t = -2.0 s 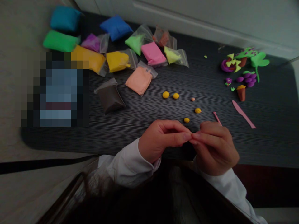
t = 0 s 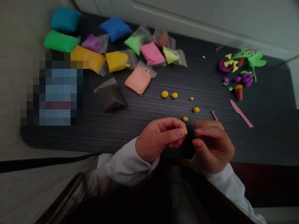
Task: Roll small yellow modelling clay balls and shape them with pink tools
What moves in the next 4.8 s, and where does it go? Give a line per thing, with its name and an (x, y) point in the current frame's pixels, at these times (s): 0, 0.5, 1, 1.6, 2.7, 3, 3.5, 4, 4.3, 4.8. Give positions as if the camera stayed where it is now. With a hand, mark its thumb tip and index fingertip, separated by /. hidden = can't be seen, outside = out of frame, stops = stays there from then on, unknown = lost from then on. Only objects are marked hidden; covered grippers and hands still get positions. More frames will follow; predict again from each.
small peach clay ball: (191, 98) (191, 98) (191, 98) (191, 98) (194, 110) (201, 145) (207, 162) (206, 159) (204, 156) (198, 148)
left hand: (187, 131)/(186, 135) (189, 132)/(191, 138) (154, 108)/(162, 115) (154, 108)/(162, 115) (172, 117)/(179, 118) (200, 149)/(208, 149) (204, 165)/(213, 166) (204, 158)/(210, 168) (203, 156)/(204, 159) (198, 147)/(196, 151)
right hand: (194, 139)/(197, 133) (191, 138)/(191, 131) (207, 132)/(209, 133) (185, 133)/(187, 128) (197, 112)/(194, 112) (199, 148)/(199, 142) (204, 165)/(208, 160) (203, 163)/(210, 160) (204, 160)/(206, 158) (197, 155)/(202, 149)

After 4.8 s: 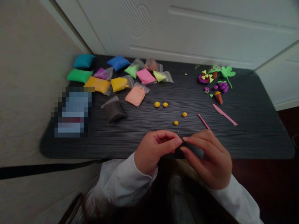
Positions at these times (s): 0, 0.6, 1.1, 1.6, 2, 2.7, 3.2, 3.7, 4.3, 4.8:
small peach clay ball: (181, 141) (181, 143) (166, 129) (157, 115) (159, 116) (159, 118) stops
tiny peach clay strip: hidden hidden hidden hidden (189, 130) (189, 136) (201, 154) hidden hidden (193, 149)
left hand: (183, 141)/(182, 145) (184, 142)/(182, 146) (167, 129)/(165, 131) (158, 117)/(158, 113) (159, 118)/(160, 116) (160, 119)/(161, 116) (195, 151)/(208, 148) (198, 155)/(208, 156) (193, 151)/(200, 152) (176, 138)/(194, 152)
right hand: (185, 149)/(184, 141) (186, 149)/(183, 145) (196, 146)/(197, 146) (189, 135)/(189, 134) (192, 133)/(189, 130) (192, 135)/(191, 134) (197, 157)/(206, 157) (190, 154)/(203, 143) (191, 153)/(196, 149) (191, 154)/(191, 149)

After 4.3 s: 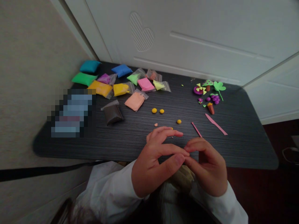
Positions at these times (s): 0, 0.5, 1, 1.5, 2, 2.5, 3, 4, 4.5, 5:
tiny peach clay strip: hidden (183, 153) (181, 152) (184, 139) (182, 139) hidden hidden hidden hidden hidden
left hand: (183, 155)/(189, 157) (168, 142)/(184, 157) (170, 144)/(184, 155) (164, 136)/(170, 135) (161, 133)/(166, 132) (163, 134)/(168, 133) (160, 133)/(165, 132) (172, 129)/(172, 124) (170, 127)/(170, 123) (168, 130)/(171, 128)
right hand: (182, 158)/(186, 154) (182, 159)/(182, 154) (180, 156)/(180, 150) (185, 142)/(186, 140) (185, 147)/(186, 138) (185, 151)/(182, 141) (181, 154)/(180, 140) (184, 137)/(182, 134) (181, 139)/(179, 134) (181, 138)/(180, 137)

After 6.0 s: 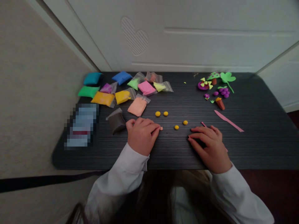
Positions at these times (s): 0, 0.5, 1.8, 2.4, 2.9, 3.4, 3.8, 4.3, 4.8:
tiny peach clay strip: hidden hidden (178, 142) (180, 141) (180, 142) (179, 143) (183, 143) (185, 148) (183, 147)
left hand: (160, 128)/(160, 129) (163, 128)/(161, 131) (159, 129)/(158, 125) (170, 139)/(171, 136) (178, 144)/(180, 143) (177, 145)/(179, 142) (161, 136)/(163, 133) stops
right hand: (191, 140)/(190, 138) (191, 140)/(190, 139) (181, 146)/(179, 140) (184, 143)/(181, 141) (183, 146)/(180, 144) (184, 147)/(181, 145) (186, 147)/(185, 142) (188, 153)/(188, 146) (185, 149)/(185, 147)

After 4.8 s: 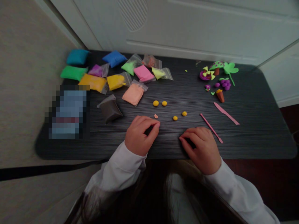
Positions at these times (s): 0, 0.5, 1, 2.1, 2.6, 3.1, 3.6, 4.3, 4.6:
tiny peach clay strip: (180, 138) (180, 134) (180, 130) (185, 127) (179, 132) (178, 132) (177, 133) (175, 134) (173, 132)
left hand: (159, 126)/(160, 124) (159, 126)/(161, 124) (159, 126)/(161, 125) (160, 126)/(163, 125) (174, 135)/(179, 130) (172, 137)/(180, 133) (173, 137)/(178, 133) (173, 137)/(175, 136) (171, 135)/(171, 136)
right hand: (182, 139)/(182, 138) (181, 133)/(180, 132) (187, 142)/(180, 131) (190, 143)/(185, 127) (183, 136)/(178, 132) (179, 139)/(175, 135) (180, 137)/(178, 133) (179, 140)/(175, 134) (176, 138)/(173, 134)

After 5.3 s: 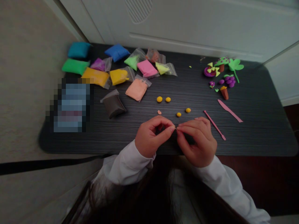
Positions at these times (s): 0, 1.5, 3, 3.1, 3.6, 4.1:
tiny peach clay strip: (176, 128) (191, 129) hidden hidden hidden hidden
left hand: (173, 128)/(174, 130) (160, 115)/(161, 110) (162, 116)/(163, 113) (163, 116)/(163, 113) (161, 115)/(162, 112) (161, 116)/(163, 110)
right hand: (180, 134)/(178, 131) (192, 132)/(191, 129) (190, 134)/(192, 130) (190, 134)/(192, 131) (195, 132)/(192, 131) (191, 131)/(190, 129)

